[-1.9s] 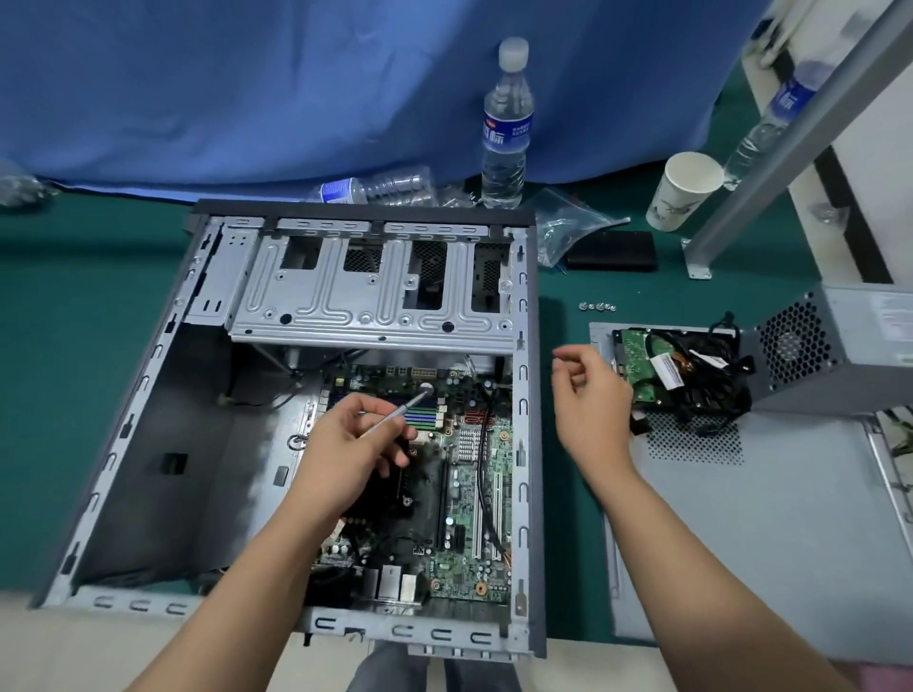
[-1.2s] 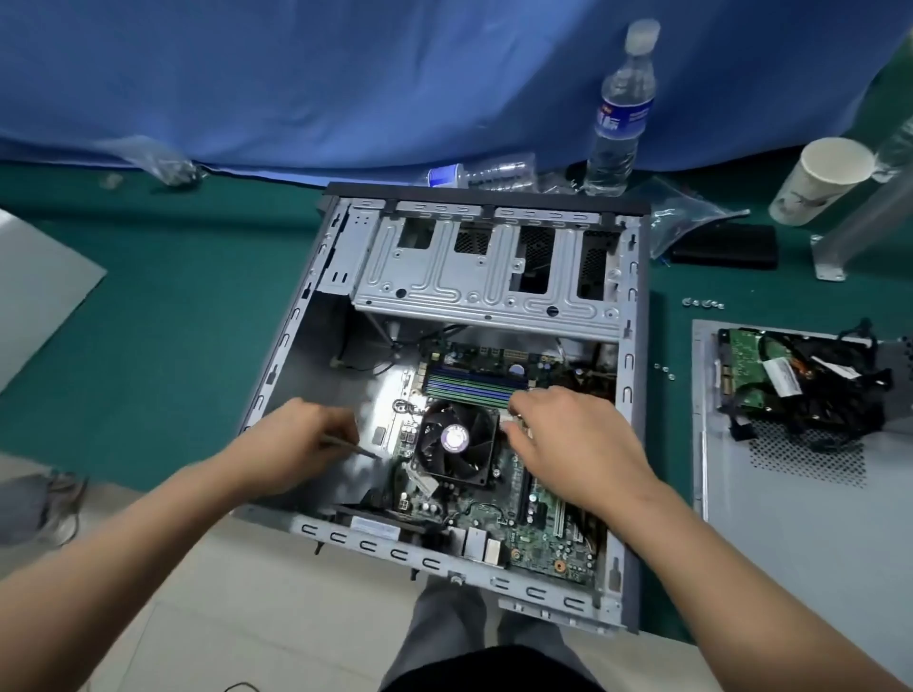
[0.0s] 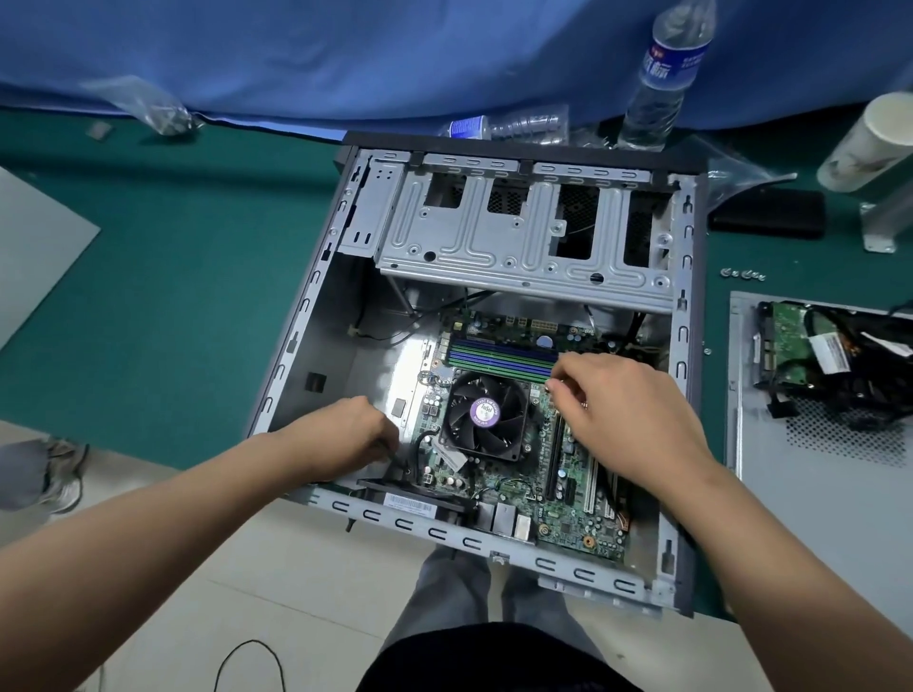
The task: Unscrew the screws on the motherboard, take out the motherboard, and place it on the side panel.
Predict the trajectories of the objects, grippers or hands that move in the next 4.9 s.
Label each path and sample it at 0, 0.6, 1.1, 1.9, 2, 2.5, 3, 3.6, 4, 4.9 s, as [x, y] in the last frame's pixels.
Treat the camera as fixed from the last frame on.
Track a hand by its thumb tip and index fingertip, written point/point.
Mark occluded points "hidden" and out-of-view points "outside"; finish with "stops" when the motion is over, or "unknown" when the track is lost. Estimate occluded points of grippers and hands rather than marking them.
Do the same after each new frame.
left hand: [388, 443]/[398, 445] [406, 451]/[408, 447] [402, 445]/[395, 450] [387, 454]/[397, 455] [384, 455]/[398, 462] [403, 443]/[375, 447] [393, 452]/[398, 456] [384, 453]/[403, 458] [401, 439]/[373, 449] [383, 454]/[402, 459]
right hand: [548, 372]/[555, 379] [562, 371]/[565, 375] [571, 452]/[574, 448] [569, 435]/[577, 450] stops

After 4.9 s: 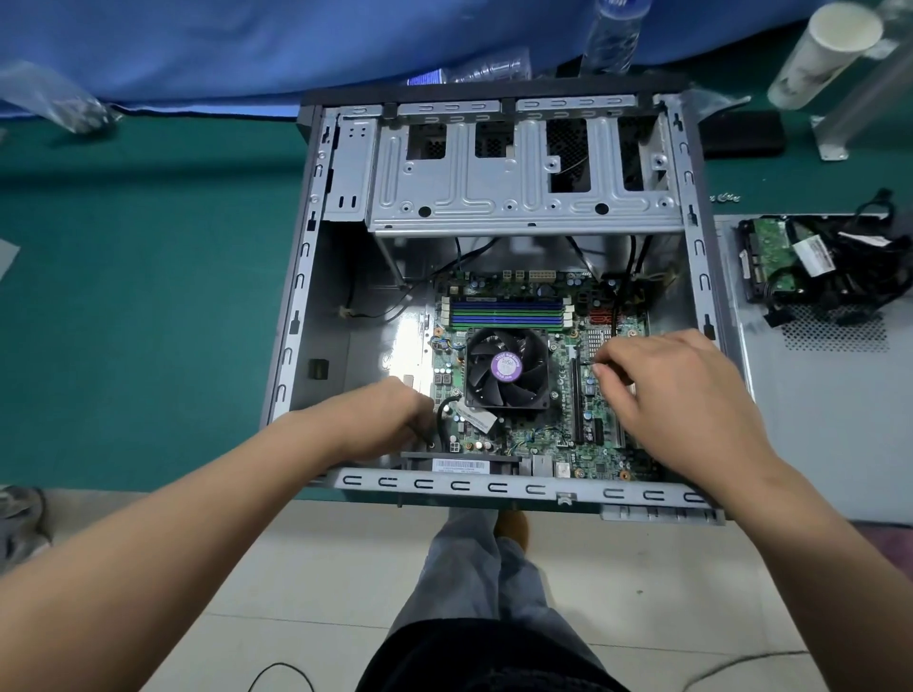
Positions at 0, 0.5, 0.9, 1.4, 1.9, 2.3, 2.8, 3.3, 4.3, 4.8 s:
left hand: [405, 429]/[425, 432] [420, 429]/[420, 429] [418, 413]/[393, 423] [418, 413]/[394, 425] [432, 413]/[398, 427] [417, 426]/[425, 429] [416, 433]/[428, 433] [415, 434]/[426, 431] [417, 432]/[427, 428] [418, 429]/[421, 424]

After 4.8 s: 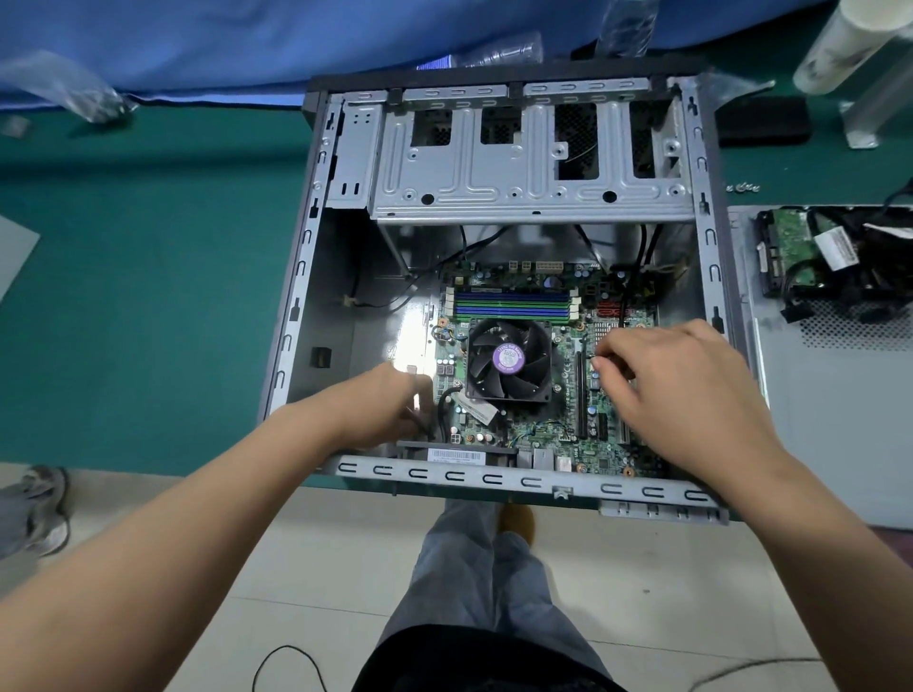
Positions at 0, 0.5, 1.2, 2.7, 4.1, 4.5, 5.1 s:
small silver screwdriver: [415, 418] [419, 419] [415, 422] hidden [573, 244] [563, 289] [538, 327]
small silver screw: hidden hidden hidden hidden [689, 176] [720, 289] [713, 266]
left hand: [419, 420]/[423, 415] [424, 406]/[401, 423] [409, 420]/[416, 423] [420, 416]/[437, 428] [561, 247]/[595, 220] [557, 298]/[575, 272] [558, 303]/[566, 291]
right hand: [597, 353]/[606, 365] [597, 353]/[606, 365] [599, 355]/[608, 365] [599, 355]/[611, 367] [684, 190]/[694, 165] [724, 289]/[723, 286] [718, 270]/[719, 269]

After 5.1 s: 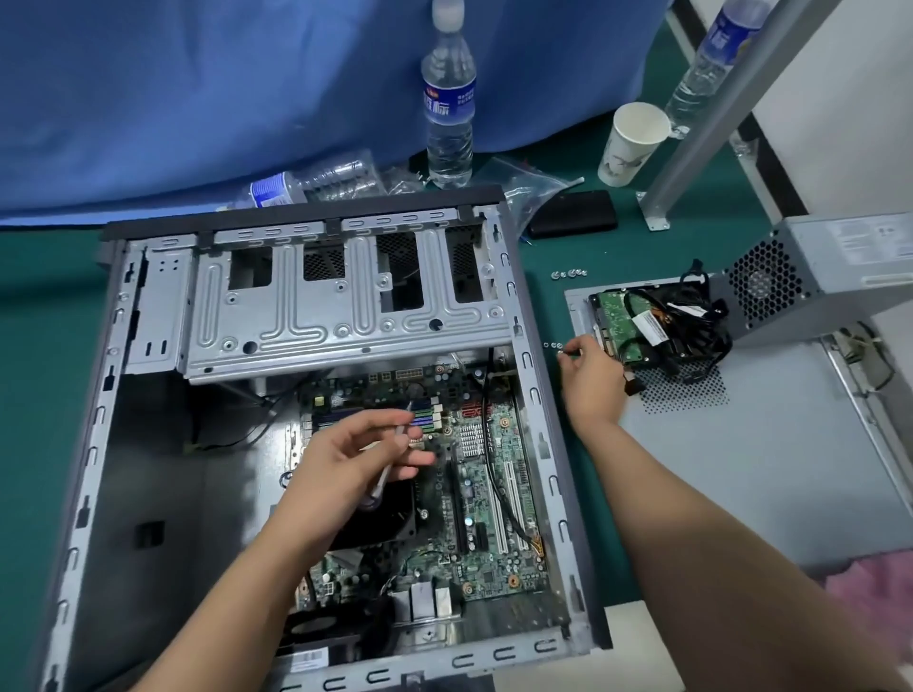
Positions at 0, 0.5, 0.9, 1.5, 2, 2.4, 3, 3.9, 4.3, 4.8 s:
small silver screwdriver: [388, 464] [423, 457] [436, 536] [448, 558] [450, 563] hidden hidden hidden hidden hidden
left hand: [404, 437]/[414, 417] [421, 470]/[422, 463] [451, 542]/[450, 532] [473, 571]/[472, 553] [473, 573]/[470, 559] [482, 558]/[473, 559] [468, 568]/[449, 551] [474, 551]/[449, 539] [461, 560]/[447, 550] [458, 561]/[455, 557]
right hand: [565, 353]/[567, 351] [549, 363]/[534, 360] [520, 402]/[530, 365] stops

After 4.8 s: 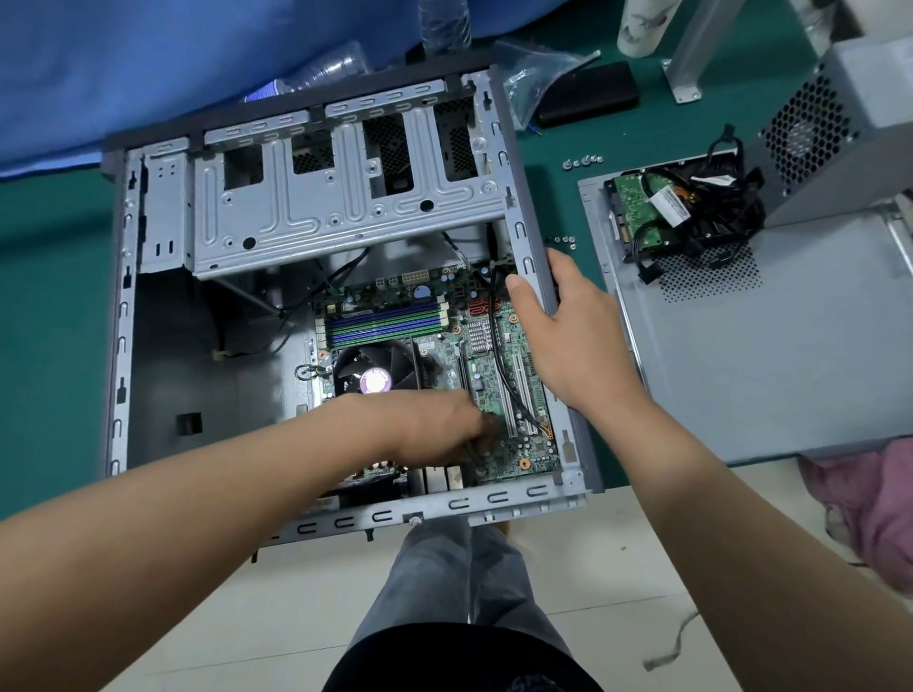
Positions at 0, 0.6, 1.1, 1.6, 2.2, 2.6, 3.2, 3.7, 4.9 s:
left hand: [468, 443]/[467, 441] [471, 446]/[467, 436] [470, 440]/[468, 435] [471, 448]/[471, 441] [492, 433]/[463, 429] [471, 442]/[468, 438] [474, 445]/[470, 441] [471, 448]/[464, 442] [475, 436]/[481, 439]

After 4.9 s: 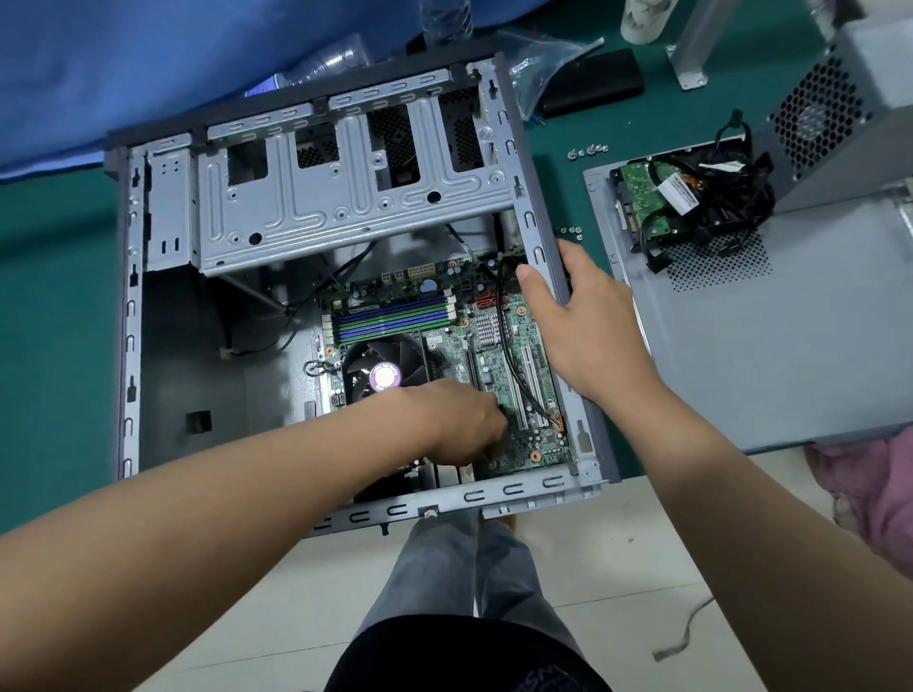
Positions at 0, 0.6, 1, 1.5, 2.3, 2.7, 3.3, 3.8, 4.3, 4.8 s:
small silver screwdriver: hidden [484, 443] [471, 346] [444, 254] [443, 297] [448, 298] [438, 297] [430, 305] [449, 309] [447, 311]
small silver screw: hidden [492, 463] [495, 341] [463, 237] [595, 256] [581, 228] hidden hidden hidden hidden
left hand: [485, 429]/[491, 433] [493, 438]/[491, 429] [474, 338]/[500, 331] [441, 261]/[465, 241] [445, 307]/[454, 292] [449, 307]/[461, 284] [436, 308]/[435, 305] [434, 305]/[440, 302] [443, 310]/[444, 311] [445, 308]/[451, 309]
right hand: [524, 259]/[540, 234] [521, 259]/[540, 235] [524, 265]/[545, 210] [464, 232]/[453, 229] [611, 254]/[594, 252] [593, 233]/[585, 237] [556, 176]/[546, 179] [511, 206]/[525, 173] stops

